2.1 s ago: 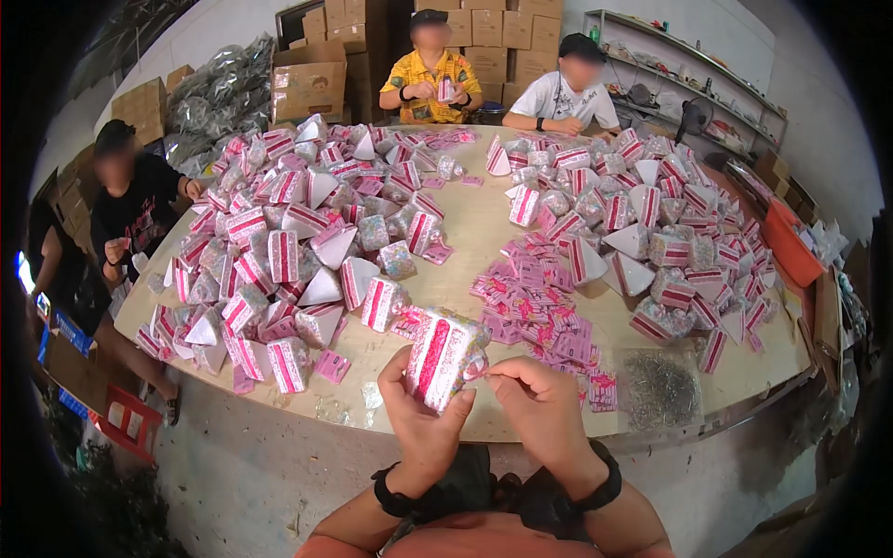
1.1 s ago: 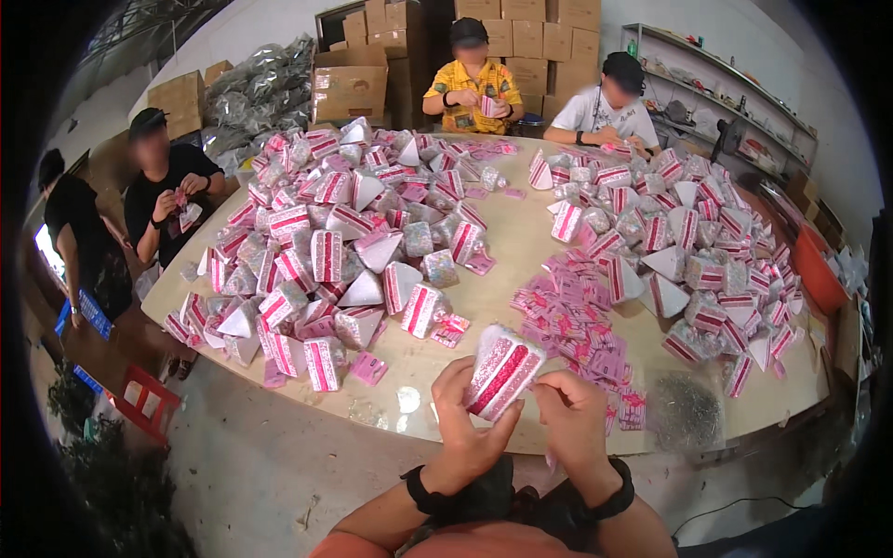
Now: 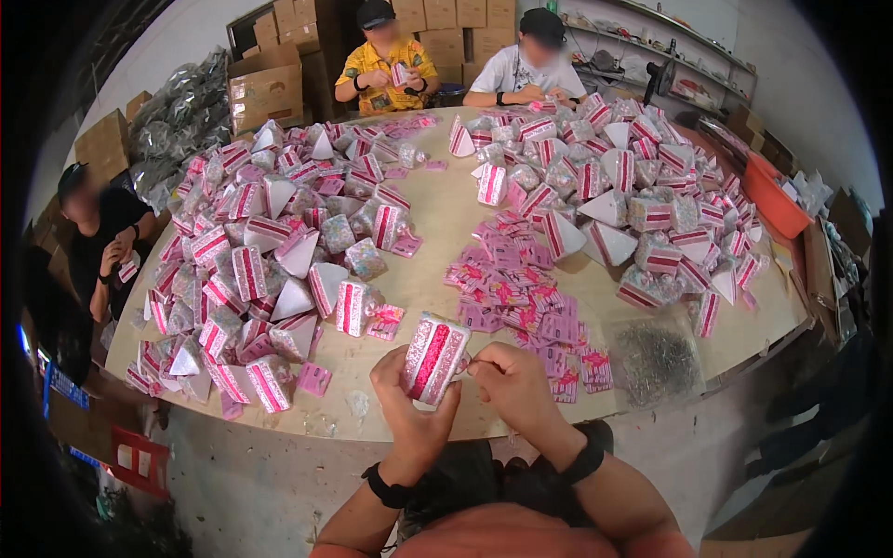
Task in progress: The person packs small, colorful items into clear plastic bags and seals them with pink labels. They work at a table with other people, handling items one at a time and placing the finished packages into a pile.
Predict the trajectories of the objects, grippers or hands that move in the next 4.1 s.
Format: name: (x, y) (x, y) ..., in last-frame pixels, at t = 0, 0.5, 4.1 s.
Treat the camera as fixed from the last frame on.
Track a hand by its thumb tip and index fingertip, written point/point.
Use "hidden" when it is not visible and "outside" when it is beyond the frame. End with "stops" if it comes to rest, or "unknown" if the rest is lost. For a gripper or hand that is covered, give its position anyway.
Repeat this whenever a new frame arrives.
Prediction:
right hand: (475, 365)/(477, 370) (474, 364)/(476, 347) (652, 325)/(652, 324)

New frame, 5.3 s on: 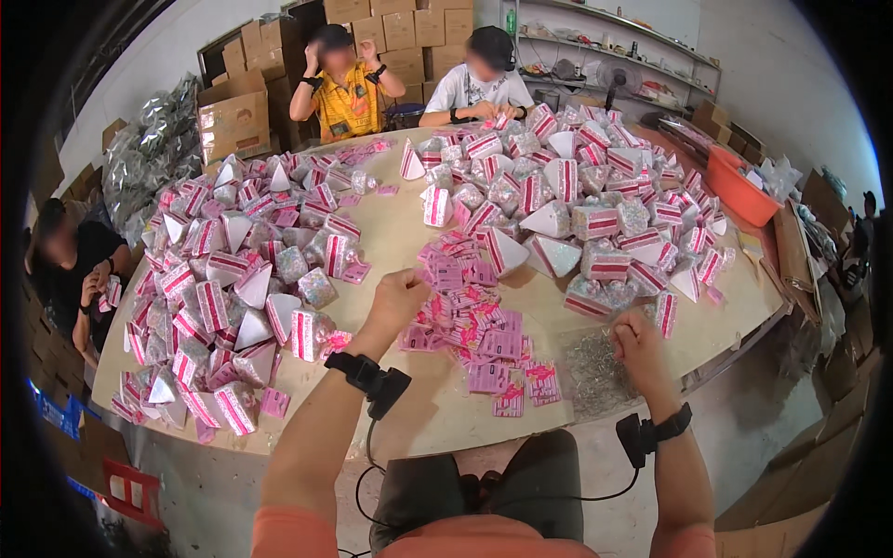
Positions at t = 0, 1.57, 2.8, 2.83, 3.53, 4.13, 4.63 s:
pink paper label: (426, 276) (474, 390) (476, 447) (475, 447) (486, 462) (500, 465) (511, 466)
left hand: (429, 289)/(427, 293) (462, 374)/(476, 371) (467, 416)/(479, 371) (467, 420)/(481, 372) (474, 395)/(467, 403) (446, 384)/(443, 402) (379, 314)/(367, 300)
right hand: (619, 330)/(618, 331) (494, 376)/(495, 374) (470, 402)/(464, 413) (469, 403)/(464, 414) (469, 406)/(470, 392) (465, 408)/(466, 401) (480, 419)/(473, 417)

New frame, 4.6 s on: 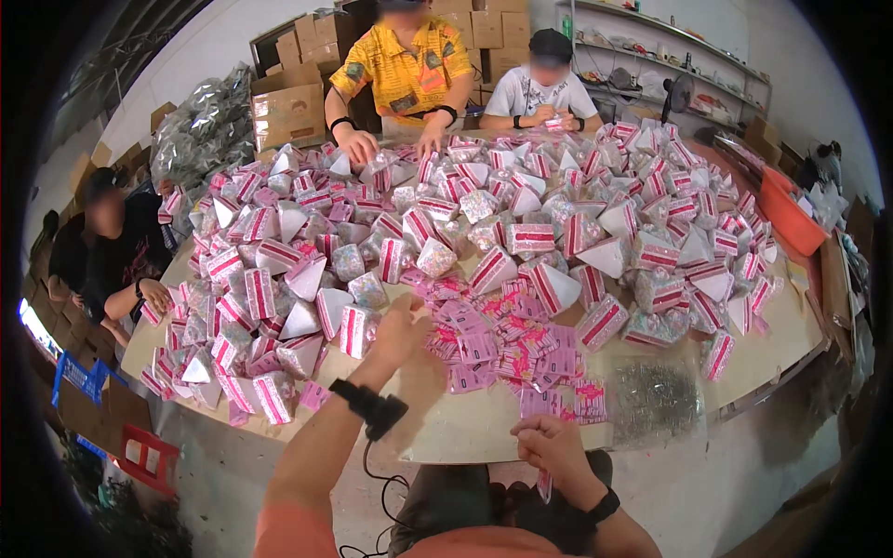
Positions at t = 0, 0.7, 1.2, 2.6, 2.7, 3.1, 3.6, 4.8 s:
bagged cake-slice toy with sprinkles: (435, 258) (435, 258) (435, 258) (464, 252) (460, 276) (419, 350) (433, 394) (434, 417)
left hand: (429, 319)/(418, 304) (454, 255)/(437, 246) (439, 240)/(416, 220) (462, 239)/(466, 232) (432, 254)/(451, 247) (379, 335)/(436, 323) (396, 379)/(450, 367) (443, 445)/(427, 388)
right hand: (521, 434)/(514, 432) (528, 452)/(518, 448) (525, 452)/(516, 449) (526, 443)/(516, 440) (526, 441)/(516, 438) (523, 434)/(515, 433) (518, 434)/(512, 433) (482, 457)/(477, 439)

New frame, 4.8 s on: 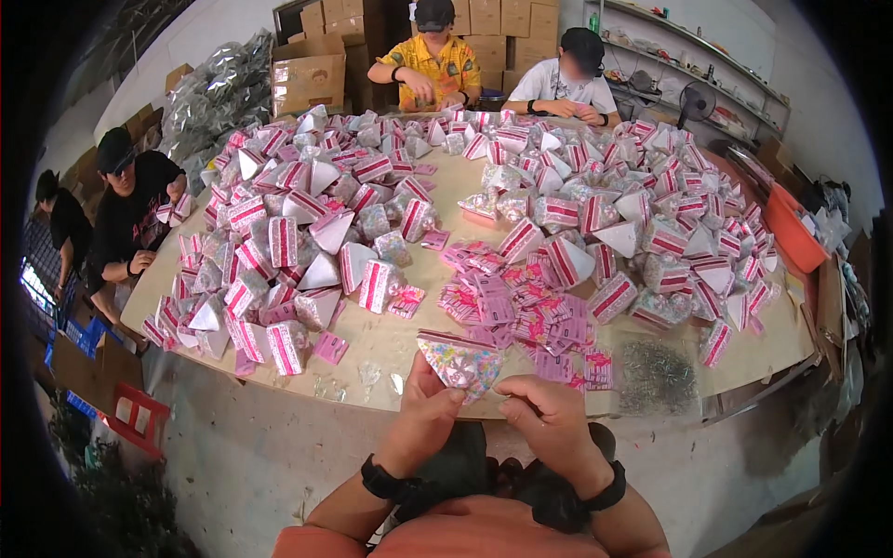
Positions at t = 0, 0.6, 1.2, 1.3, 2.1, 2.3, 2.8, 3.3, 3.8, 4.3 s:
bagged cake-slice toy with sprinkles: (460, 363) (448, 360) (447, 360) (446, 360) (452, 361) (456, 361) (471, 368) (333, 242) hidden hidden
left hand: (466, 392)/(451, 338) (466, 394)/(431, 339) (468, 394)/(424, 338) (468, 393)/(424, 338) (477, 389)/(433, 342) (477, 389)/(437, 343) (482, 394)/(453, 345) (341, 281)/(337, 262) (431, 335)/(425, 308) (477, 353)/(474, 318)
right hand: (504, 405)/(500, 387) (486, 399)/(479, 384) (492, 397)/(489, 391) (493, 397)/(491, 391) (499, 397)/(500, 393) (499, 392)/(502, 391) (494, 389)/(501, 378) (563, 391)/(560, 380) (657, 381)/(659, 366) (660, 357)/(663, 357)

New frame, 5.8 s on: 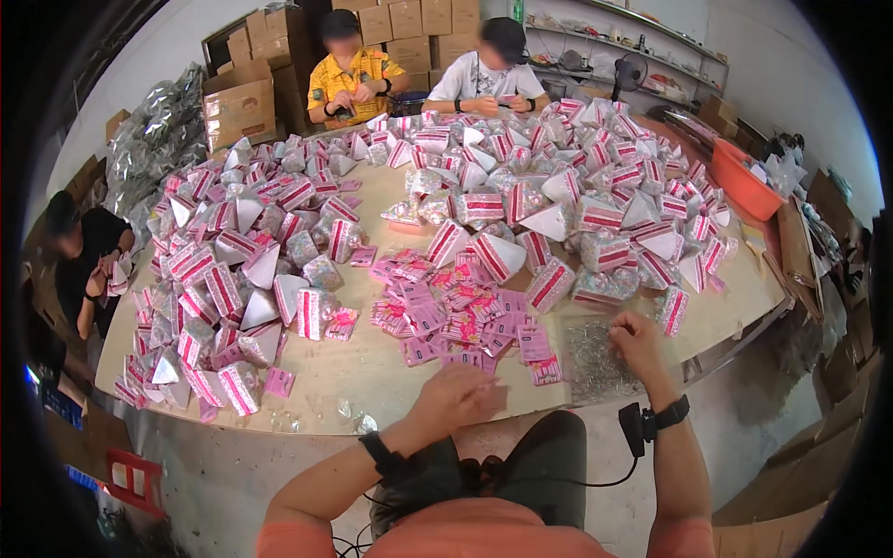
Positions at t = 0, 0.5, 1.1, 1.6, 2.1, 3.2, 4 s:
pink paper label: (484, 396) (442, 341) (460, 363) (490, 387) (504, 436) (502, 479) hidden
left hand: (484, 392)/(488, 379) (419, 329)/(438, 334) (438, 349)/(465, 358) (465, 379)/(458, 365) (467, 396)/(465, 385) (456, 423)/(442, 428) (400, 273)/(383, 251)
right hand: (615, 328)/(614, 331) (592, 328)/(593, 327) (505, 357)/(505, 355) (495, 365)/(497, 361) (477, 388)/(470, 392) (453, 428)/(455, 414) (476, 411)/(472, 407)

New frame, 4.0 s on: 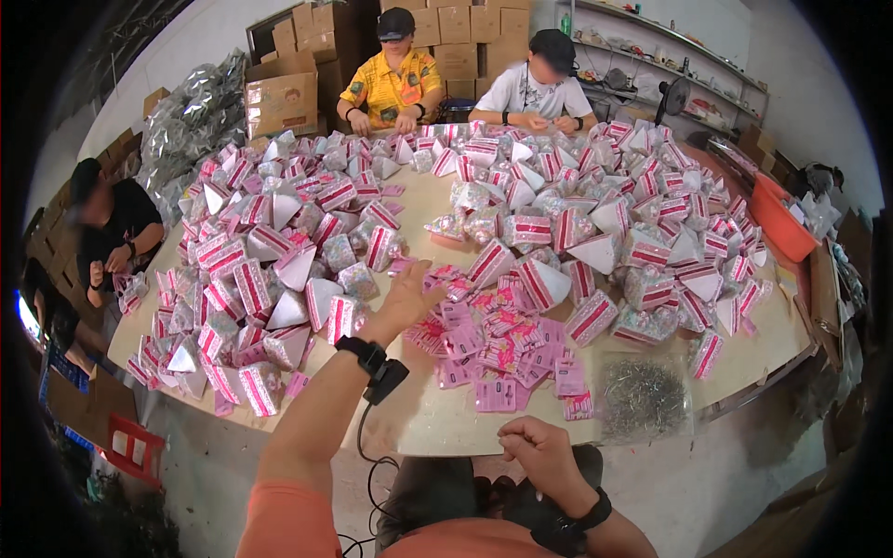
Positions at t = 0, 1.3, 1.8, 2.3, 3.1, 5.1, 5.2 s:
bagged cake-slice toy with sprinkles: (541, 283) (483, 273) (447, 378) (432, 387) (426, 389) (410, 376) (408, 375)
left hand: (441, 289)/(425, 264) (483, 304)/(478, 272) (420, 384)/(460, 360) (413, 411)/(435, 364) (436, 429)/(426, 365) (391, 363)/(378, 348) (427, 398)/(416, 375)
right hand: (505, 440)/(501, 436) (504, 433)/(500, 427) (516, 427)/(511, 419) (479, 425)/(475, 411) (483, 424)/(481, 415) (507, 421)/(508, 413) (503, 425)/(505, 417)

